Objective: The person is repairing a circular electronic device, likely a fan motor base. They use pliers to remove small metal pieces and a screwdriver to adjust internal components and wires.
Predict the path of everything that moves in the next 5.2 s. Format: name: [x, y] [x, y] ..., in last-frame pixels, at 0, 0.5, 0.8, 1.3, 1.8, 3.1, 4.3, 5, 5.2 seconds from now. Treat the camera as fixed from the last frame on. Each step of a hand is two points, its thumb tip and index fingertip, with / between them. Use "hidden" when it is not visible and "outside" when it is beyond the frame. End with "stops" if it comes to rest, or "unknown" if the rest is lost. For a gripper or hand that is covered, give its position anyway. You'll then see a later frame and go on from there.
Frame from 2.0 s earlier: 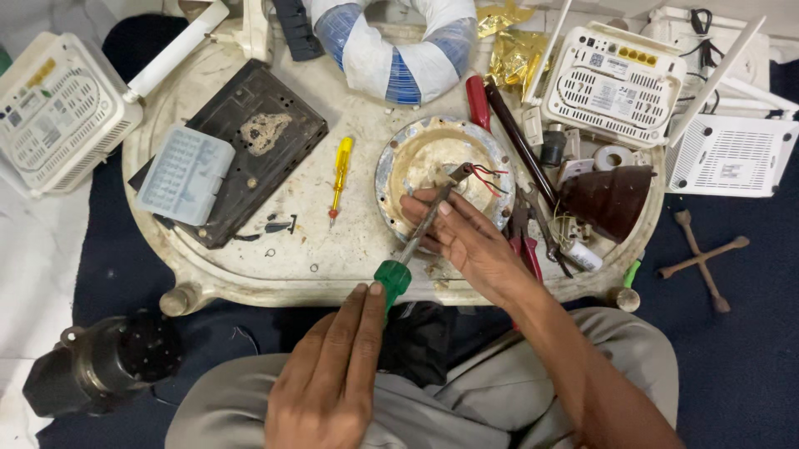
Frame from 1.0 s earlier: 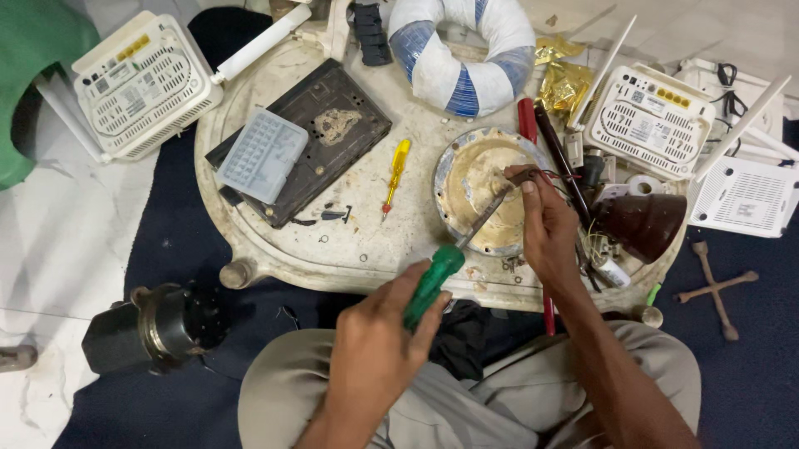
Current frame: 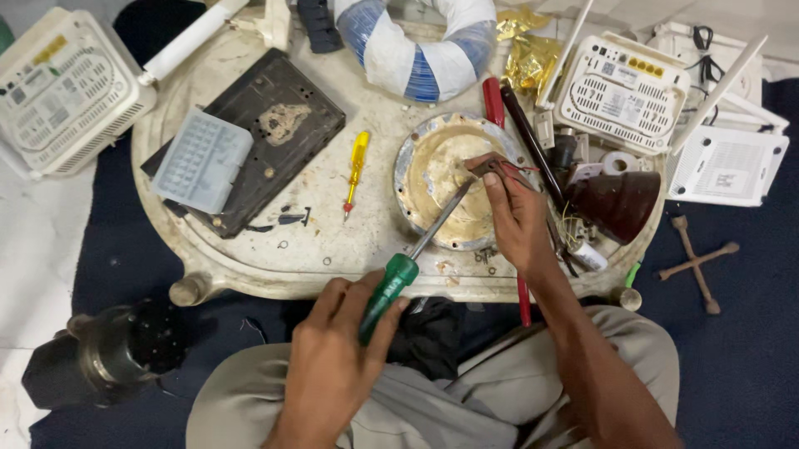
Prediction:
large green-handled screwdriver: [409, 257] [426, 278] [474, 269] [566, 220] [546, 218] [553, 195] stops
small yellow tester screwdriver: [355, 175] [355, 175] [355, 175] [355, 175] [353, 182] [447, 232] [459, 223] [451, 235] [448, 240]
left hand: [395, 305]/[378, 274] [394, 310]/[399, 316] [450, 315]/[442, 317] [433, 234]/[429, 223] [356, 224]/[348, 204] [436, 246]/[428, 233] [461, 225]/[454, 202] [459, 223]/[457, 220] [453, 221]/[457, 222]
right hand: [489, 177]/[474, 165] [492, 185]/[477, 171] [547, 181]/[531, 177] [549, 189]/[538, 177] [530, 201]/[541, 177] [483, 219]/[470, 209] [468, 215]/[466, 196] [483, 197]/[471, 182] [477, 201]/[470, 182]

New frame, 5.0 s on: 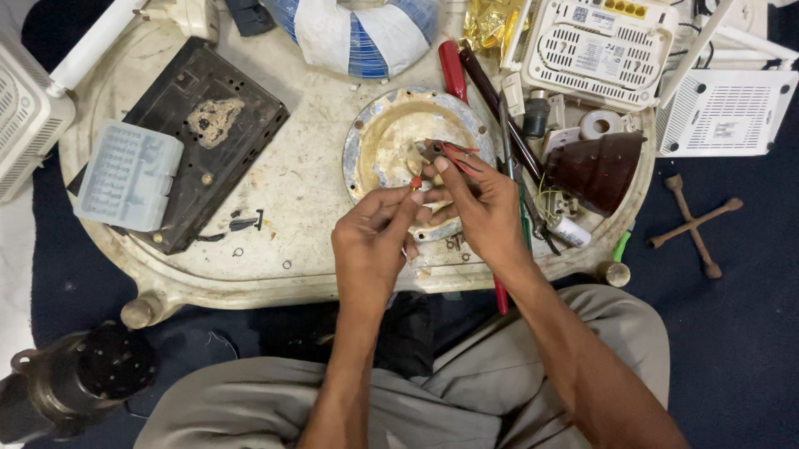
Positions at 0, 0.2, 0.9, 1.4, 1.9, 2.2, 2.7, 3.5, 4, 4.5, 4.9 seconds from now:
left hand: [418, 197]/[418, 192] [411, 196]/[418, 195] [412, 202]/[408, 186] [409, 201]/[402, 186] [413, 201]/[413, 196] [407, 199]/[410, 192] [413, 194]/[412, 195] [401, 196]/[416, 202] [399, 201]/[408, 205] [399, 193]/[399, 196] [398, 198]/[398, 205]

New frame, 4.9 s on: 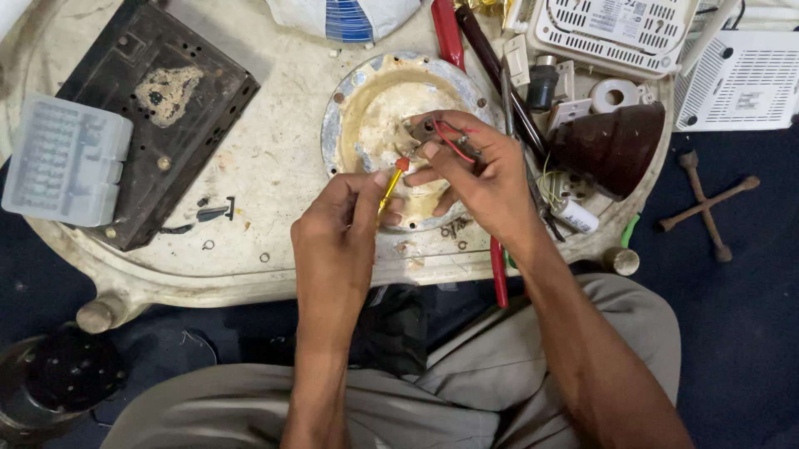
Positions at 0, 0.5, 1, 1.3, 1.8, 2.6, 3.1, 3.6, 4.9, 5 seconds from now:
small yellow tester screwdriver: [388, 193] [387, 189] [383, 192] [381, 192] [386, 188] [376, 195] [370, 189] [389, 198] [383, 197] [382, 199]
left hand: [386, 183]/[385, 189] [390, 180]/[376, 181] [381, 182]/[384, 190] [392, 189]/[380, 187] [381, 182]/[392, 203] [384, 191]/[373, 187] [390, 174]/[397, 172] [403, 211]/[395, 171] [389, 209]/[386, 169] [389, 208]/[387, 170]
right hand: [432, 145]/[421, 121] [434, 145]/[420, 123] [432, 148]/[422, 121] [431, 146]/[422, 119] [432, 147]/[421, 120] [426, 157]/[421, 127] [422, 157]/[427, 124] [419, 157]/[432, 123] [417, 163]/[432, 136] [416, 161]/[430, 162]

